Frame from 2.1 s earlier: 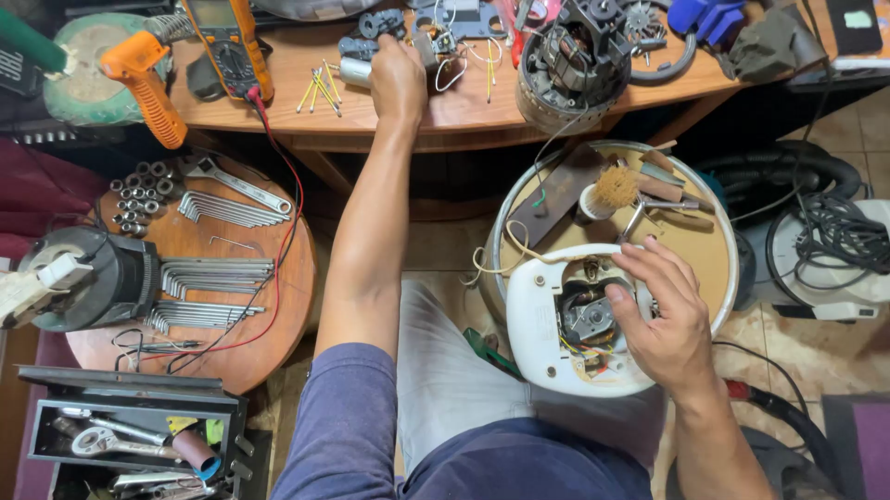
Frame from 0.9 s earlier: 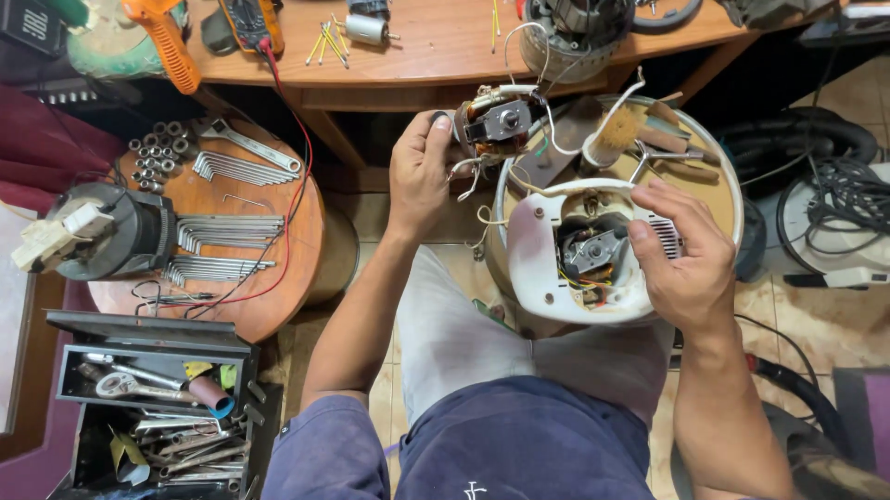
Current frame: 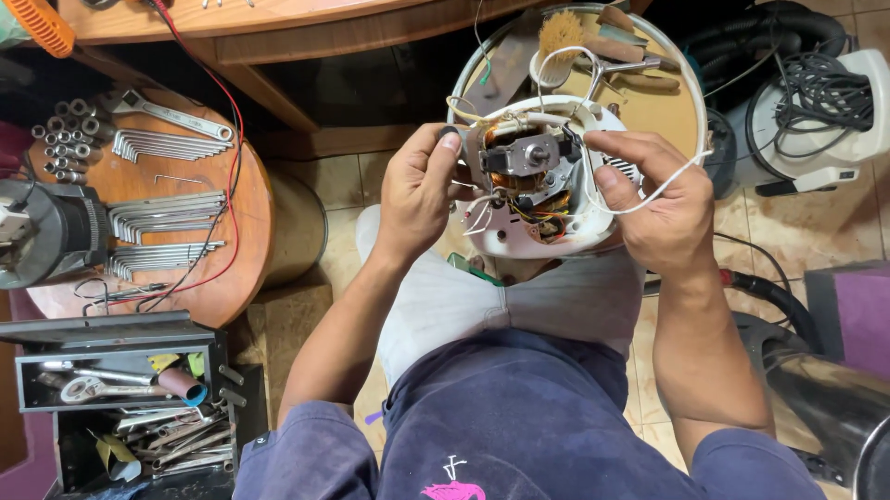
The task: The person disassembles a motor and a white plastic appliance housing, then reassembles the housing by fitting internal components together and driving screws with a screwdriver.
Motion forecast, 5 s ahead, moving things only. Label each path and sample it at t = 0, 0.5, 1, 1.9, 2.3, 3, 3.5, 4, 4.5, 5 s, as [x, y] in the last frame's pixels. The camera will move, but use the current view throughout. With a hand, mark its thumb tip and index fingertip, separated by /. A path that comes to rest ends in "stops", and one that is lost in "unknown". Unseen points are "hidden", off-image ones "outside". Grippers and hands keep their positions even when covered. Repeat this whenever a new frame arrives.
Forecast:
electric motor with copper coils and white wires: [517, 160] [513, 161] [506, 159] [518, 143] [520, 146] [525, 151] [524, 151] [528, 149] stops
left hand: [450, 136]/[472, 139] [449, 141]/[471, 142] [443, 142]/[465, 142] [458, 143]/[476, 155] [459, 147]/[475, 155] [464, 142]/[471, 164] [463, 149]/[482, 158] [465, 143]/[479, 160] stops
right hand: [599, 171]/[597, 138] [611, 169]/[609, 139] [630, 162]/[625, 137] [576, 187]/[582, 145] [577, 182]/[582, 141] [597, 179]/[592, 150] [593, 180]/[588, 149] [601, 174]/[595, 145] [601, 175]/[595, 141] [600, 174]/[596, 136]

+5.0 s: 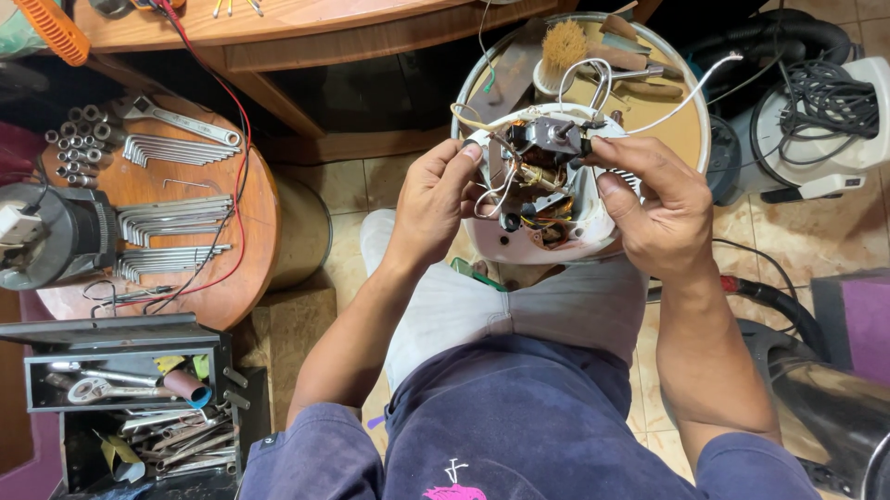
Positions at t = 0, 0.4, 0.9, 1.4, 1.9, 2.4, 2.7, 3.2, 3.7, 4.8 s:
electric motor with copper coils and white wires: [535, 153] [533, 155] [531, 157] [534, 162] [582, 175] [599, 173] [555, 156] [551, 152] [549, 151] outside
white plastic appliance housing with cord: [542, 199] [542, 199] [542, 199] [542, 199] [542, 199] [542, 199] [542, 199] [542, 199] [542, 199] [521, 177]
left hand: [473, 148]/[489, 164] [471, 148]/[485, 168] [468, 149]/[482, 167] [491, 171]/[489, 153] [538, 219]/[533, 169] [545, 218]/[558, 187] [507, 187]/[502, 151] [498, 181]/[497, 144] [515, 185]/[497, 145] outside
right hand: [604, 182]/[599, 144] [602, 182]/[598, 146] [599, 187]/[596, 147] [615, 192]/[600, 149] [622, 218]/[619, 155] [636, 211]/[646, 149] [613, 201]/[632, 133] [604, 179]/[622, 140] [616, 164]/[625, 153] [565, 150]/[558, 125]

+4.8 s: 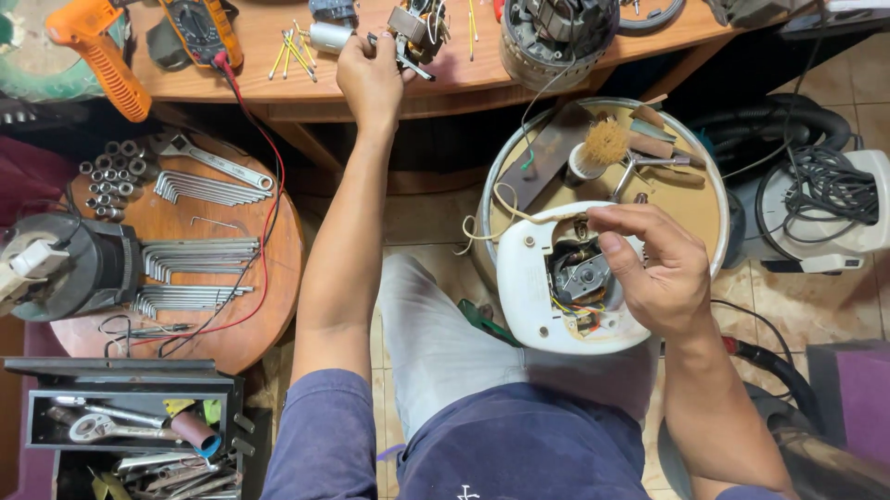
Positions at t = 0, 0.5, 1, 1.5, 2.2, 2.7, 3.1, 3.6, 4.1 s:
electric motor with copper coils and white wires: [414, 31] [426, 25] [423, 26] [433, 32] hidden hidden hidden hidden hidden
white plastic appliance housing with cord: [576, 278] [576, 260] [578, 261] [595, 264] [624, 265] [618, 267] [616, 264] [632, 277] [625, 292]
white plastic cover plate with round vent: hidden hidden hidden hidden [672, 240] [645, 223] [646, 221] [735, 214] [735, 229]
left hand: [385, 27]/[387, 51] [406, 25]/[396, 45] [413, 35]/[393, 41] [487, 90]/[479, 88] [533, 236]/[551, 209] [518, 239]/[522, 217] [514, 240]/[514, 218] [555, 243]/[560, 219] [615, 265]/[621, 234]
right hand: [604, 237]/[599, 214] [616, 235]/[609, 215] [624, 239]/[618, 217] [643, 240]/[642, 223] [715, 249]/[728, 234] [640, 252]/[655, 204] [630, 252]/[661, 205] [819, 235]/[746, 199] [862, 245]/[715, 186]

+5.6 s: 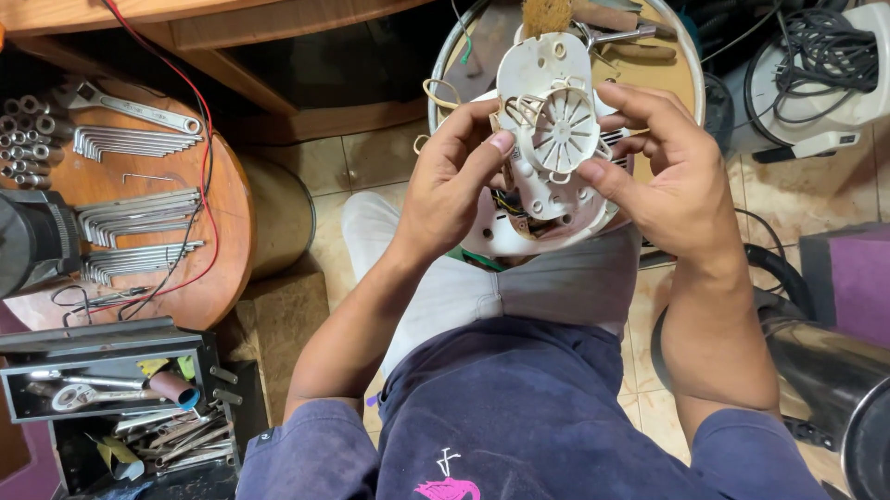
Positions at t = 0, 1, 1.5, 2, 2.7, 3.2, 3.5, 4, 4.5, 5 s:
white plastic appliance housing with cord: [535, 187] [535, 187] [535, 187] [535, 187] [535, 187] [529, 169] stops
white plastic cover plate with round vent: [553, 129] [524, 167] [521, 169] [573, 133] [536, 163] [547, 165] stops
left hand: [500, 137]/[513, 107] [493, 144]/[491, 114] [458, 156]/[467, 127] [523, 187]/[469, 67] [503, 216]/[484, 131] [512, 221]/[500, 138] [517, 214]/[506, 129] [516, 214]/[507, 136] [520, 217]/[504, 142] [516, 220]/[504, 145]
right hand: [582, 172]/[601, 92] [567, 219]/[595, 75] [547, 223]/[567, 101] [605, 181]/[631, 69] [564, 198]/[549, 111] [575, 203]/[568, 116] [581, 200]/[566, 126] [584, 200]/[570, 118] [585, 203]/[574, 112] [578, 205]/[562, 119]

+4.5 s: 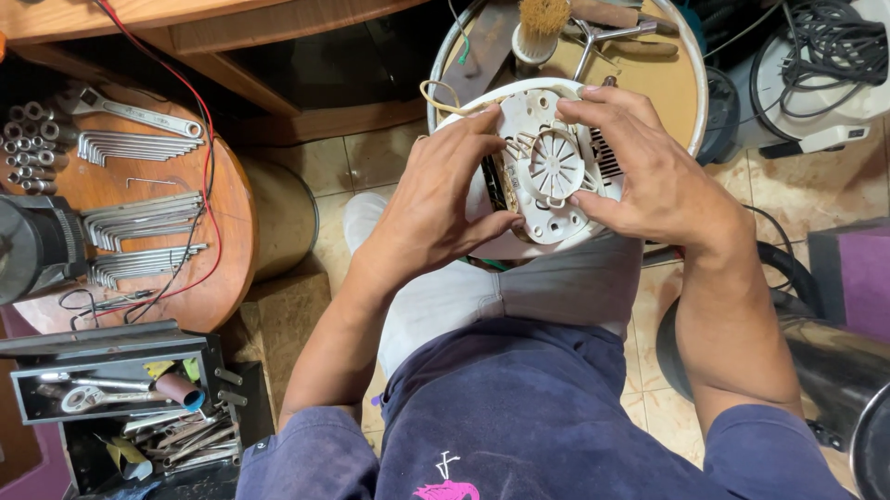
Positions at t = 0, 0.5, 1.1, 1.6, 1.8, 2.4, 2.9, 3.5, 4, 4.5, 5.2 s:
white plastic cover plate with round vent: [549, 165] [546, 167] [566, 159] [581, 158] [587, 145] [612, 128] [604, 140] [603, 140] [548, 182] [538, 188] [537, 181]
left hand: [515, 217]/[498, 142] [512, 220]/[498, 145] [547, 230]/[533, 115] [498, 125]/[506, 77] [498, 110]/[503, 94] [515, 105]/[527, 101] [547, 110]/[529, 108] [521, 111]/[526, 98] [503, 111]/[513, 95] [513, 106]/[516, 99] [514, 108]/[511, 96]
right hand: [582, 201]/[569, 110] [575, 204]/[556, 117] [592, 195]/[575, 112] [617, 197]/[588, 109] [619, 185]/[593, 96] [661, 168]/[607, 73] [631, 180]/[601, 102] [635, 181]/[599, 100] [577, 217]/[547, 138] [568, 218]/[526, 149] [567, 211]/[525, 147]

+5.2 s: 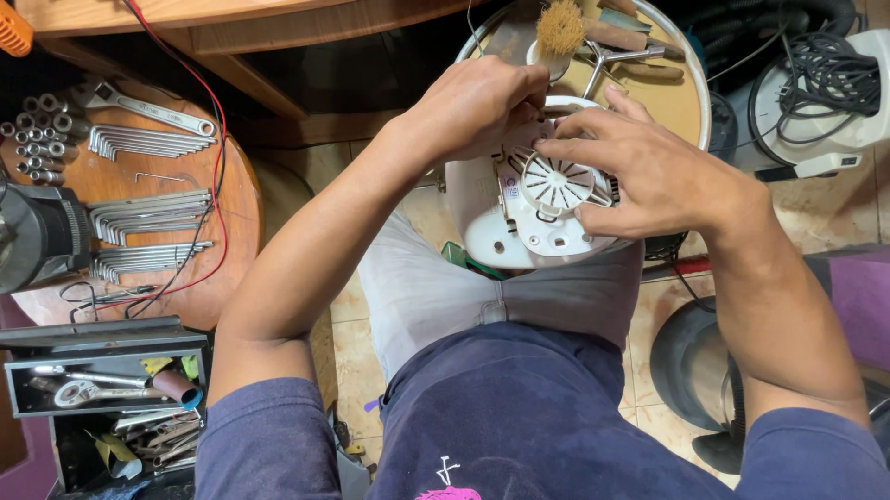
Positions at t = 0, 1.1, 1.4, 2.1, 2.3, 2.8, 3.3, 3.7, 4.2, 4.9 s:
left hand: [533, 111]/[531, 100] [526, 179]/[535, 94] [531, 181]/[537, 97] [527, 184]/[539, 104] [520, 180]/[540, 96] [519, 184]/[545, 93] [508, 182]/[561, 86] [504, 255]/[506, 220] [526, 288]/[511, 225] [520, 156]/[499, 100]
right hand: [582, 216]/[544, 150] [579, 208]/[570, 125] [585, 212]/[579, 133] [569, 217]/[566, 135] [544, 212]/[559, 140] [527, 208]/[565, 130] [520, 208]/[573, 123] [565, 169]/[565, 104] [593, 157]/[600, 92] [552, 129]/[573, 110]

